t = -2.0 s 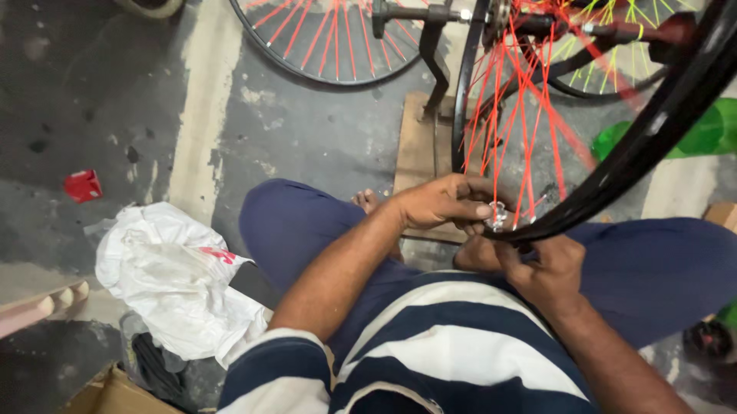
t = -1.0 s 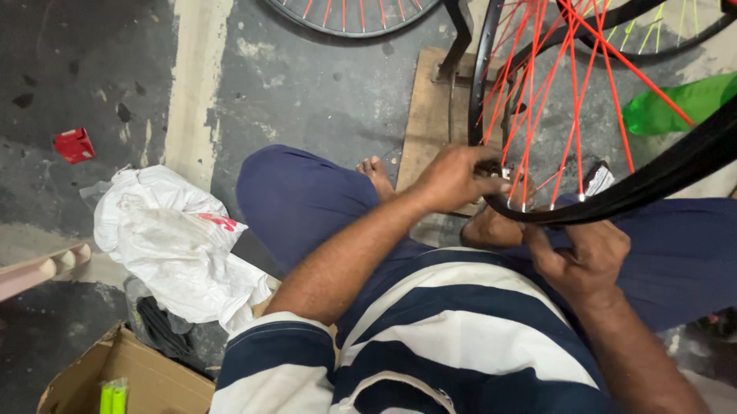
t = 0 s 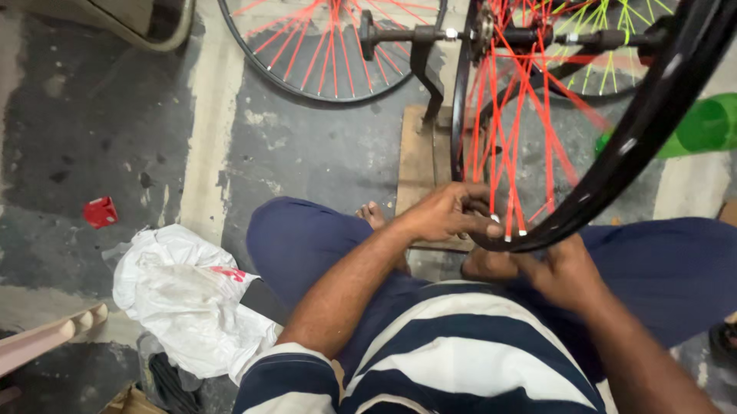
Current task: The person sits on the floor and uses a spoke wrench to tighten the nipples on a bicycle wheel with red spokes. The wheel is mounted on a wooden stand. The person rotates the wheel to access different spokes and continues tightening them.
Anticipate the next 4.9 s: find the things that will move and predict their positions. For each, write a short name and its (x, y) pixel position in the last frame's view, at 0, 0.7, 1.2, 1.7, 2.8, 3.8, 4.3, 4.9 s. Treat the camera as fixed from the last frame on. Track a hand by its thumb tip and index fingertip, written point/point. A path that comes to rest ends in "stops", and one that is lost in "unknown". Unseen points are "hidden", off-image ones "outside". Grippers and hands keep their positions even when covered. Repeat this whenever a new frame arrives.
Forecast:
black bicycle wheel with red spokes: (558, 103) (545, 137) (550, 143) (552, 141) (546, 143) (547, 141) (551, 141) (556, 140)
round silver spoke wrench: (493, 221) (493, 212) (485, 212) hidden (482, 203) (476, 211) (481, 201) (477, 208)
left hand: (499, 232)/(506, 213) (501, 198)/(484, 143) (499, 194)/(481, 139) (504, 199)/(488, 147) (492, 177)/(472, 138) (491, 182)/(473, 145) (477, 179)/(479, 163) (482, 198)/(486, 184)
right hand: (517, 250)/(513, 232) (506, 212)/(503, 190) (493, 214)/(486, 201) (481, 221)/(491, 205) (486, 201)/(483, 183) (478, 219)/(485, 204) (487, 207)/(483, 191) (494, 212)/(491, 198)

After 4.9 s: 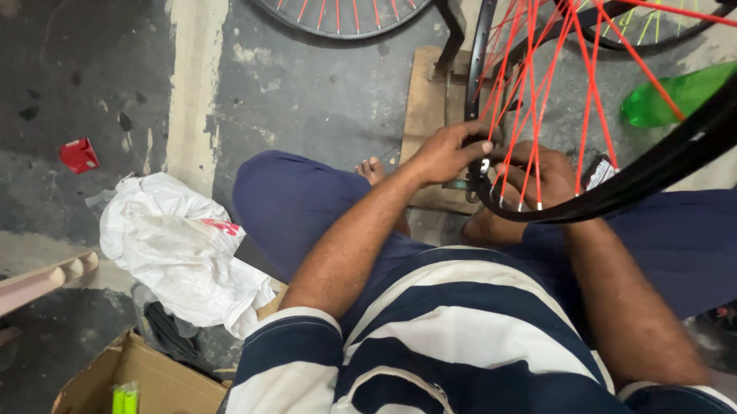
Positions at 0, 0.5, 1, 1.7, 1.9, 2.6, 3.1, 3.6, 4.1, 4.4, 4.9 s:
black bicycle wheel with red spokes: (582, 92) (588, 49) (612, 103) (579, 127) (573, 129) (563, 118) (564, 113) (565, 114) (575, 112) (573, 109) (568, 110)
round silver spoke wrench: (485, 167) (502, 154) (518, 143) (520, 146) (515, 148) (498, 172) (495, 174) (502, 185) (499, 169) (505, 181) (547, 203)
left hand: (492, 157)/(496, 141) (487, 171)/(484, 143) (543, 244)/(545, 209) (493, 239)/(496, 214) (489, 237)/(495, 215) (515, 145)/(502, 107) (516, 144)/(504, 109) (520, 148)/(507, 108) (519, 147)/(506, 105) (528, 152)/(509, 115) (562, 145)/(542, 134)
right hand: (503, 172)/(501, 157) (493, 162)/(488, 142) (515, 143)/(518, 134) (523, 149)/(534, 140) (517, 149)/(526, 136) (505, 174)/(503, 150) (503, 178)/(493, 161) (505, 188)/(497, 171) (484, 176)/(502, 166) (500, 184)/(496, 151) (553, 182)/(542, 175)

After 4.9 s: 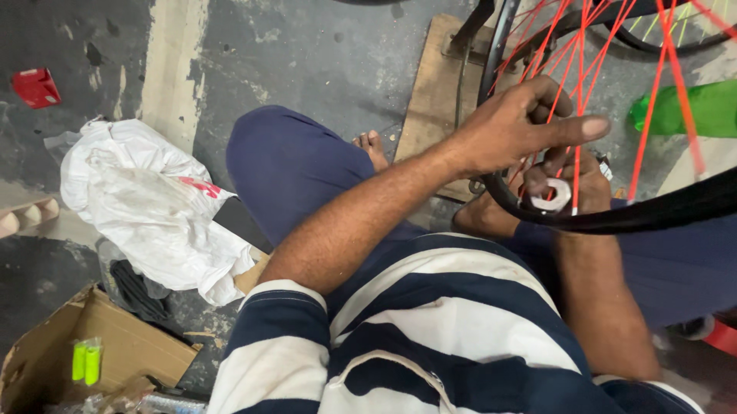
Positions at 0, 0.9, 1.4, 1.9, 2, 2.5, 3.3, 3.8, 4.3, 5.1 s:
black bicycle wheel with red spokes: (599, 98) (590, 100) (607, 87) (618, 89) (620, 85) (607, 91) (614, 85) (682, 35) outside (605, 112)
round silver spoke wrench: (550, 195) (498, 149) (507, 146) (506, 165) (521, 182) (517, 132) (511, 161) (520, 181) (485, 158) (555, 150)
left hand: (590, 136)/(562, 122) (511, 115)/(519, 95) (505, 161)/(518, 133) (522, 177)/(520, 146) (521, 187)/(536, 167) (522, 152)/(526, 127) (526, 170)/(512, 130) (510, 191)/(534, 169) (491, 163)/(501, 139) (478, 211)/(490, 186)
right hand: (561, 175)/(549, 166) (507, 152)/(509, 132) (516, 180)/(524, 157) (506, 199)/(514, 182) (519, 208)/(529, 196) (521, 197)/(531, 193) (533, 206)/(547, 196) (561, 219)/(579, 201) (485, 168)/(489, 146) (544, 152)/(553, 137)

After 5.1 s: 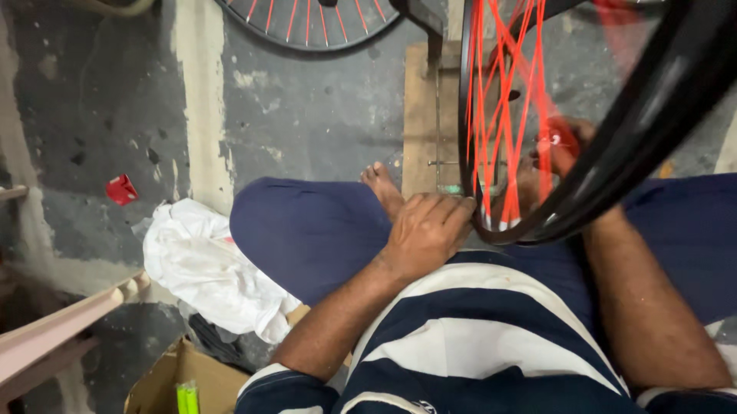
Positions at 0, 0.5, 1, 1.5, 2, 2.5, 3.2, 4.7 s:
black bicycle wheel with red spokes: (570, 103) (561, 117) (562, 118) (570, 121) (567, 123) (559, 103) (550, 97) (551, 94)
round silver spoke wrench: (552, 140) (522, 182) (518, 182) (519, 182) (520, 181) (514, 164) (498, 172) (515, 192)
left hand: (465, 227)/(470, 201) (467, 219)/(470, 203) (484, 241)/(478, 213) (469, 226)/(472, 200) (471, 223)/(474, 205) (496, 128)/(478, 85) (501, 127)/(493, 93) (513, 137)/(495, 103)
right hand: (538, 146)/(548, 127) (509, 165)/(503, 162) (508, 164)/(502, 170) (512, 164)/(502, 161) (522, 150)/(508, 156) (511, 162)/(513, 150) (497, 172)/(493, 164) (517, 191)/(506, 168)

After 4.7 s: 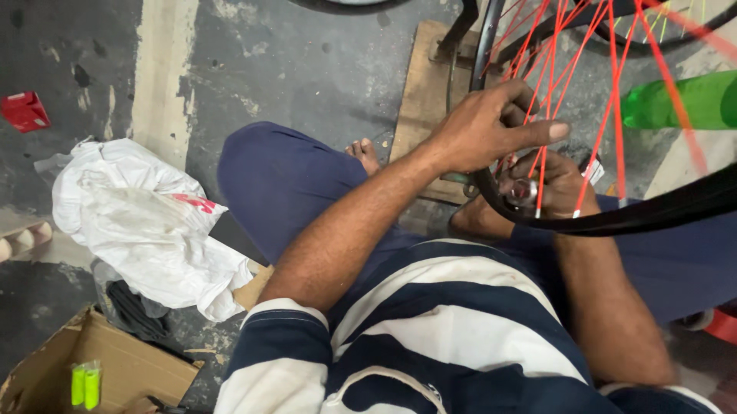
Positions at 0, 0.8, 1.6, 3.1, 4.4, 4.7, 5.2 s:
black bicycle wheel with red spokes: (593, 103) (590, 104) (590, 103) (597, 95) (614, 81) (604, 81) (605, 91)
round silver spoke wrench: (523, 192) (504, 152) (500, 159) (508, 151) (494, 159) (507, 143) (499, 157)
left hand: (555, 136)/(527, 103) (526, 131)/(507, 71) (530, 134)/(510, 76) (501, 123)/(503, 107) (516, 126)/(503, 89) (517, 127)/(507, 77) (521, 132)/(512, 80)
right hand: (529, 191)/(515, 169) (509, 157)/(509, 141) (481, 164)/(497, 155) (507, 153)/(507, 135) (507, 158)/(503, 137) (509, 146)/(509, 130) (507, 159)/(495, 133)

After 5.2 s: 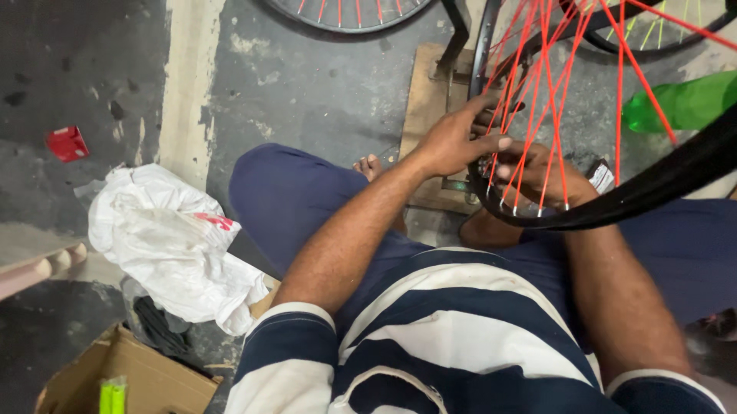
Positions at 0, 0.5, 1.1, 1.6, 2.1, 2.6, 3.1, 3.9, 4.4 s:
black bicycle wheel with red spokes: (582, 98) (584, 106) (560, 132) (560, 135) (562, 136) (559, 138) (565, 113) (568, 114) (572, 109)
round silver spoke wrench: (489, 168) (488, 152) (525, 133) (518, 137) (522, 137) (521, 137) (491, 161) (489, 154) (502, 165)
left hand: (506, 143)/(494, 95) (502, 130)/(493, 105) (462, 218)/(470, 197) (469, 217)/(474, 200) (478, 225)/(483, 204) (471, 227)/(475, 208) (510, 123)/(498, 78) (511, 123)/(494, 85) (516, 126)/(495, 90)
right hand: (497, 169)/(484, 146) (487, 153)/(492, 128) (514, 137)/(526, 114) (509, 140)/(520, 120) (513, 141)/(525, 120) (509, 144)/(529, 116) (495, 167)/(501, 135) (485, 162)/(493, 145) (504, 168)/(515, 155)

